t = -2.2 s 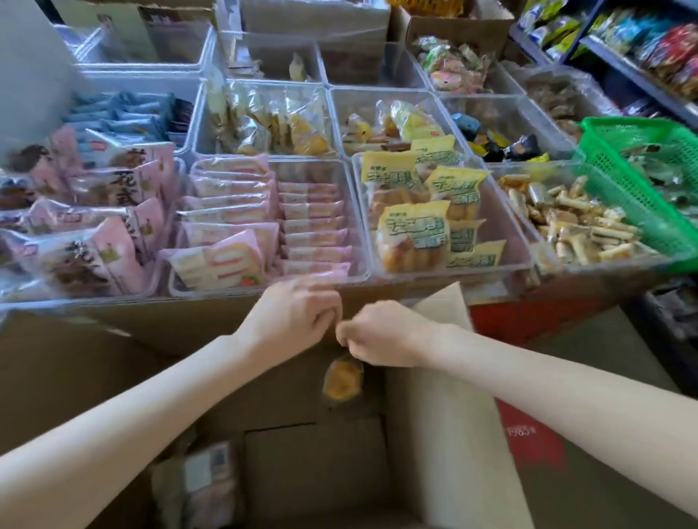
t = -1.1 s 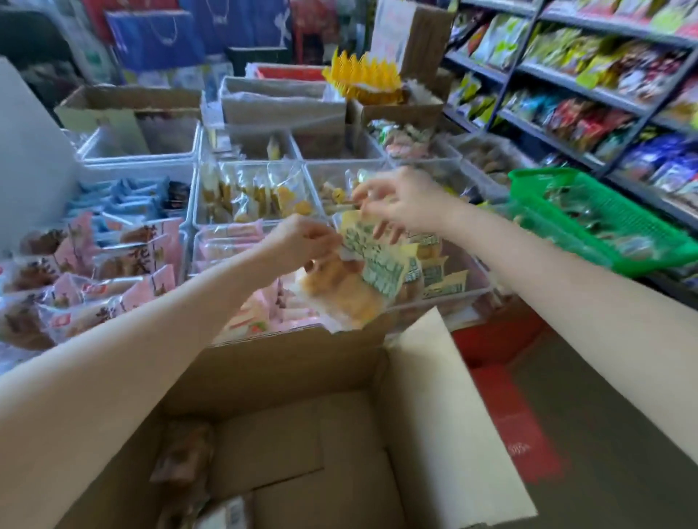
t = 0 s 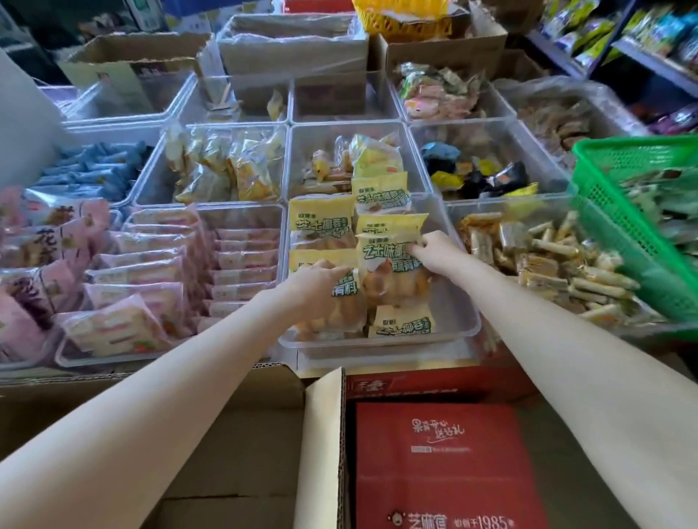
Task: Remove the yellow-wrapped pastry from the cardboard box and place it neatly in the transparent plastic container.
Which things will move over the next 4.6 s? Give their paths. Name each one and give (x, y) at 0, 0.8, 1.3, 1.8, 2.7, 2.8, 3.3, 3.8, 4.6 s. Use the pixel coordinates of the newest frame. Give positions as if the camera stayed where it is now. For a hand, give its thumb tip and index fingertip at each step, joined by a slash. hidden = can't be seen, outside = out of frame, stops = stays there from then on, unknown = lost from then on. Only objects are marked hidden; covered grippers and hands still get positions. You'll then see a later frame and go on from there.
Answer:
yellow-wrapped pastry packet: (3, 520) (3, 520) (3, 520) (31, 506) (20, 486) (55, 433) (338, 185) (450, 279) (412, 301)
left hand: (321, 293)/(351, 261) (128, 374)/(146, 371) (37, 481)/(70, 450) (32, 480)/(54, 467) (52, 471)/(114, 417) (67, 427)/(139, 376) (336, 116)/(338, 130) (408, 236)/(420, 214) (380, 320)/(372, 272)
right hand: (408, 245)/(414, 255) (122, 342)/(101, 320) (76, 478)/(68, 447) (80, 482)/(67, 455) (118, 355)/(108, 362) (157, 306)/(146, 320) (432, 179)/(477, 128) (445, 254)/(464, 261) (405, 332)/(418, 279)

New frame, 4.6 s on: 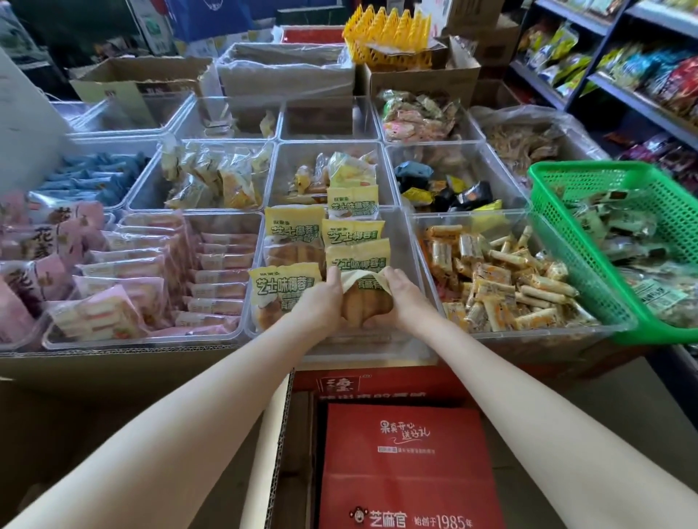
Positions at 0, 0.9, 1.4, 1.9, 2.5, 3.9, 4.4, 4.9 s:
yellow-wrapped pastry packet: outside outside outside outside (42, 478) (325, 157) (327, 146) (297, 155)
yellow-wrapped pastry packet: (294, 233) (294, 233) (294, 233) (294, 233) (294, 233) (294, 233) (294, 233) (294, 257)
left hand: (337, 315)/(332, 272) (163, 301)/(172, 282) (25, 457)/(38, 461) (27, 486)/(50, 484) (44, 452)/(93, 436) (290, 156)/(292, 165) (277, 217)/(281, 191) (275, 231)/(289, 222)
right hand: (359, 326)/(375, 280) (138, 314)/(142, 310) (39, 499)/(67, 478) (68, 518)/(110, 487) (75, 449)/(64, 446) (356, 150)/(359, 159) (356, 149)/(356, 151) (333, 153)/(328, 164)

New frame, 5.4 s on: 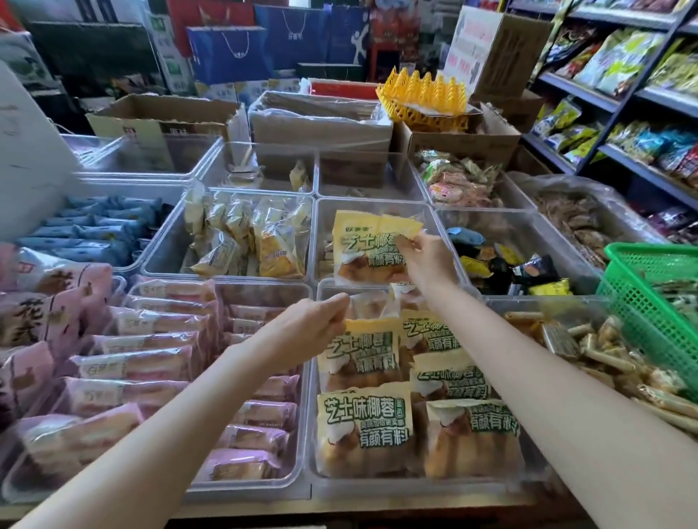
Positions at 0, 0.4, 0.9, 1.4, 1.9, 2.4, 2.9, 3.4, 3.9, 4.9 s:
yellow-wrapped pastry packet: (373, 249) (346, 282) (348, 291) (340, 295) (340, 295) (332, 307) (349, 301) stops
yellow-wrapped pastry packet: (360, 352) (355, 384) stops
yellow-wrapped pastry packet: (368, 305) (367, 320) (354, 332) (354, 320) (349, 339) (355, 341) (359, 339) (356, 338) (354, 341) (352, 334)
left hand: (343, 322)/(336, 322) (346, 338)/(339, 341) (352, 347)/(342, 312) (330, 305)/(327, 311) (345, 344)/(331, 316) (345, 348)/(331, 317) (347, 341)/(340, 316) (345, 343)/(339, 321) (346, 351)/(340, 328) (298, 354)/(315, 350)
right hand: (394, 233)/(395, 254) (370, 278)/(375, 280) (379, 294)/(382, 290) (349, 309)/(355, 306) (377, 331)/(358, 324) (351, 305)/(344, 296) (368, 277)/(359, 281) (355, 253)/(359, 261) (375, 326)/(372, 340) (331, 305)/(355, 316)

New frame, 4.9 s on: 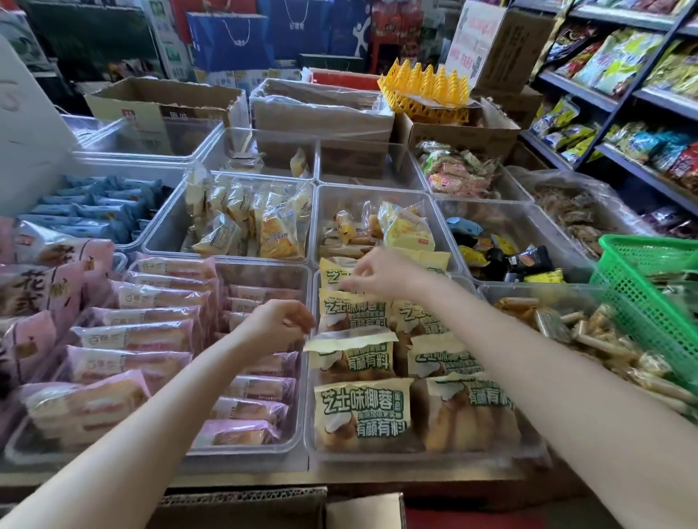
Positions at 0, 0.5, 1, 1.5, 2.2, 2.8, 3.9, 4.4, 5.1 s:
yellow-wrapped pastry packet: (352, 354) (368, 337) (359, 336) (362, 345) (358, 349) (356, 360) (373, 349) stops
yellow-wrapped pastry packet: (353, 310) (343, 303) (343, 303) (347, 305) (357, 299) (359, 306) (359, 306) (361, 303) (393, 289)
left hand: (299, 329)/(316, 325) (353, 321)/(351, 319) (336, 366)/(333, 320) (348, 364)/(346, 317) (337, 335)/(338, 326) (333, 364)/(344, 320) (354, 369)/(346, 370) (339, 292)/(346, 271) (426, 291)/(425, 266)
right hand: (334, 281)/(356, 293) (377, 324)/(388, 338) (372, 325)/(375, 335) (360, 299)/(353, 291) (361, 263)/(364, 262) (376, 339)/(362, 330) (386, 416)/(376, 359) (376, 280)/(371, 262) (432, 278)/(459, 246)

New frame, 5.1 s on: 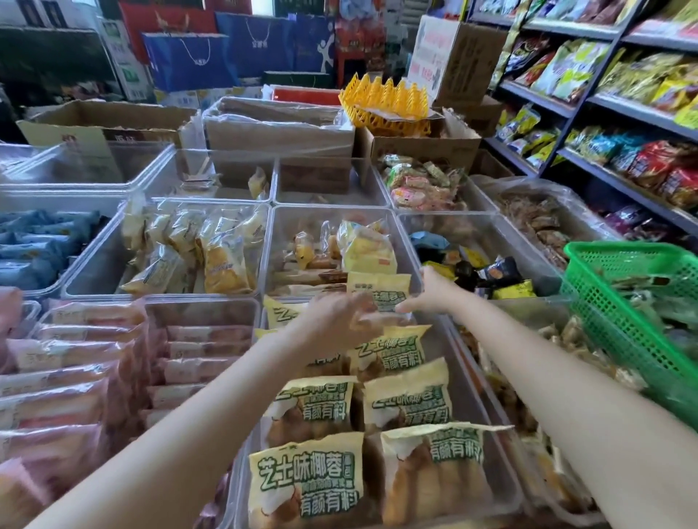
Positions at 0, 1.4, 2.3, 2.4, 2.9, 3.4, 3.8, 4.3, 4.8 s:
yellow-wrapped pastry packet: (389, 350) (396, 363) (395, 353) (395, 353) (393, 344) (408, 351) stops
yellow-wrapped pastry packet: (378, 294) (381, 309) (377, 308) (376, 308) (383, 301) stops
left hand: (378, 326)/(378, 296) (377, 361)/(365, 361) (373, 343)/(351, 344) (371, 345)/(347, 349) (374, 328)/(352, 340) (359, 371)/(382, 349) (380, 398)/(366, 375) (372, 338)/(350, 355) (375, 360)/(368, 364)
right hand: (390, 306)/(420, 267) (392, 297)/(386, 296) (385, 291)/(386, 303) (384, 294)/(382, 309) (426, 290)/(424, 314) (455, 357)/(440, 348) (420, 405)/(413, 380) (411, 342)/(429, 378) (429, 516)/(374, 422)

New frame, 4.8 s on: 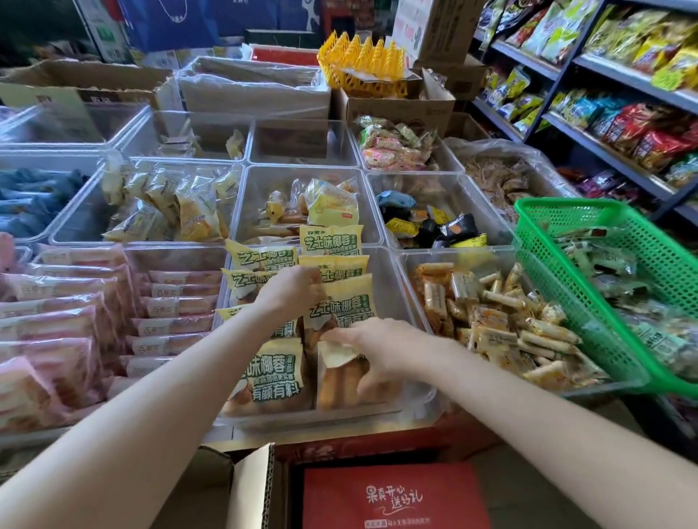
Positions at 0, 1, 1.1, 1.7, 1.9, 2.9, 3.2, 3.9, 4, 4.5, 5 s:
yellow-wrapped pastry packet: (358, 373) (351, 364) (352, 364) (349, 362) (348, 364) stops
left hand: (323, 289)/(318, 292) (340, 334)/(332, 322) (334, 370)/(325, 339) (311, 369)/(314, 333) (321, 348)/(323, 344) (322, 298)/(329, 258) (337, 326)/(331, 302) (312, 253)/(312, 249) (308, 265)/(312, 243) (288, 271)/(295, 259) (312, 278)/(327, 248)
right hand: (354, 397)/(318, 334) (326, 336)/(347, 342) (329, 339)/(346, 346) (348, 394)/(314, 396) (342, 390)/(318, 395) (350, 310)/(352, 269) (368, 328)/(352, 287) (348, 257)/(351, 246) (347, 264)/(345, 235) (348, 285)/(343, 276) (354, 290)/(362, 290)

